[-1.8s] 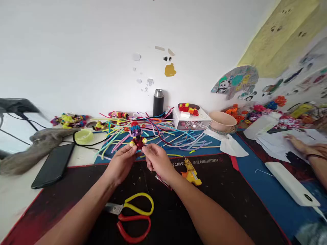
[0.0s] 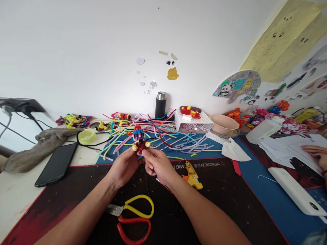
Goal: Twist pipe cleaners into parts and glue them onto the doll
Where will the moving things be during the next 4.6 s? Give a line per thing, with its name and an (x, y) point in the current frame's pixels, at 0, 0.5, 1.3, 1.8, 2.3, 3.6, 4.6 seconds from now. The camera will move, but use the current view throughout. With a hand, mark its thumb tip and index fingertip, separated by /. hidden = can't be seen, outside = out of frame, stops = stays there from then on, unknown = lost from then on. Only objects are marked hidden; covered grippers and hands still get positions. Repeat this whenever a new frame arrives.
multicolored pipe cleaner doll: (140, 141) (139, 141) (140, 141) (140, 141) (140, 141) (142, 141) (130, 133)
left hand: (138, 145)/(141, 148) (138, 145)/(143, 147) (138, 145)/(143, 147) (138, 145)/(143, 146) (138, 145)/(145, 145) (138, 147)/(146, 145) (132, 143)/(134, 142)
right hand: (142, 149)/(141, 157) (142, 150)/(140, 156) (142, 149)/(139, 156) (141, 149)/(137, 156) (142, 149)/(138, 157) (142, 149)/(147, 160) (141, 148)/(138, 155)

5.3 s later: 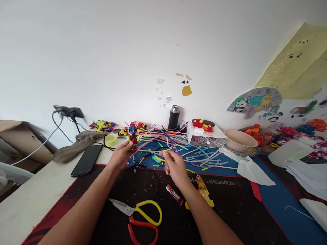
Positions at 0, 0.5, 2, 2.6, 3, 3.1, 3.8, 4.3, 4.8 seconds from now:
multicolored pipe cleaner doll: (133, 135) hidden hidden (151, 142) (155, 144) (155, 144) (155, 145) (139, 137) (139, 137)
right hand: (162, 150)/(159, 156) (169, 146)/(164, 153) (187, 139)/(185, 145) (163, 150)/(162, 153) (162, 151)/(163, 156) (163, 151)/(163, 156) (163, 150)/(164, 157) (167, 147)/(169, 159) (185, 141)/(185, 154)

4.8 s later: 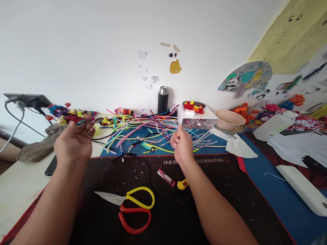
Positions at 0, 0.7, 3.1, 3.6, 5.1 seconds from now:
multicolored pipe cleaner doll: (122, 123) (122, 122) (106, 148) (100, 155) (97, 158)
right hand: (175, 124)/(176, 138) (138, 150)/(140, 157) (160, 132)/(160, 141) (156, 134)/(158, 143) (162, 131)/(162, 140)

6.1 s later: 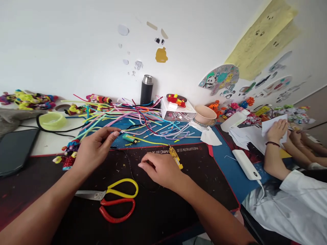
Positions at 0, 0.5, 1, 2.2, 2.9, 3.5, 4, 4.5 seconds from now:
black pipe cleaner: (114, 148) (114, 148) hidden (115, 131) (124, 132) stops
yellow hot glue gun: (175, 159) (176, 156) (187, 156) stops
left hand: (118, 132)/(119, 133) (103, 125)/(104, 128) (116, 133)/(117, 134) (111, 134)/(110, 136) (120, 136)/(119, 137) (130, 136)/(125, 137) (126, 132)/(123, 133) (129, 135)/(127, 137)
right hand: (136, 162)/(140, 166) (164, 174)/(163, 171) (165, 156)/(166, 160) (130, 138)/(131, 141) (132, 136)/(134, 142) (134, 131)/(138, 139) (134, 132)/(135, 135) (135, 131)/(137, 135)

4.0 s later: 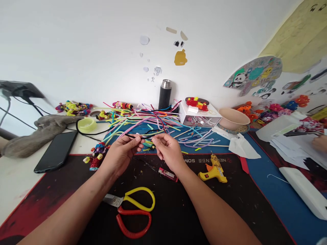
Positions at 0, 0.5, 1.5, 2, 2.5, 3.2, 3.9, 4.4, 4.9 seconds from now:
left hand: (144, 138)/(142, 137) (147, 140)/(145, 142) (146, 140)/(139, 148) (146, 141)/(141, 148) (154, 146)/(151, 147) (147, 144)/(142, 149) (150, 141)/(144, 148) stops
right hand: (152, 137)/(153, 141) (153, 137)/(155, 141) (148, 150)/(149, 152) (149, 142)/(150, 145) (151, 139)/(154, 143) (149, 149)/(151, 151) (148, 143)/(151, 144) (151, 140)/(154, 144) (148, 147)/(150, 149)

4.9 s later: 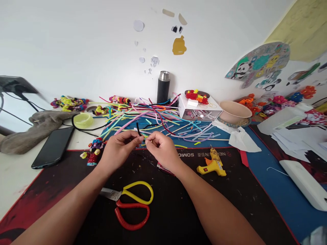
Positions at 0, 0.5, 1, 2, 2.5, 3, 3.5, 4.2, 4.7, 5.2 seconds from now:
right hand: (146, 142)/(148, 144) (146, 135)/(149, 138) (147, 138)/(151, 140) (146, 136)/(150, 139) (146, 138)/(147, 141) (144, 142)/(145, 144) (147, 135)/(147, 138) (146, 141)/(148, 144) (143, 140)/(145, 141) (147, 136)/(149, 138)

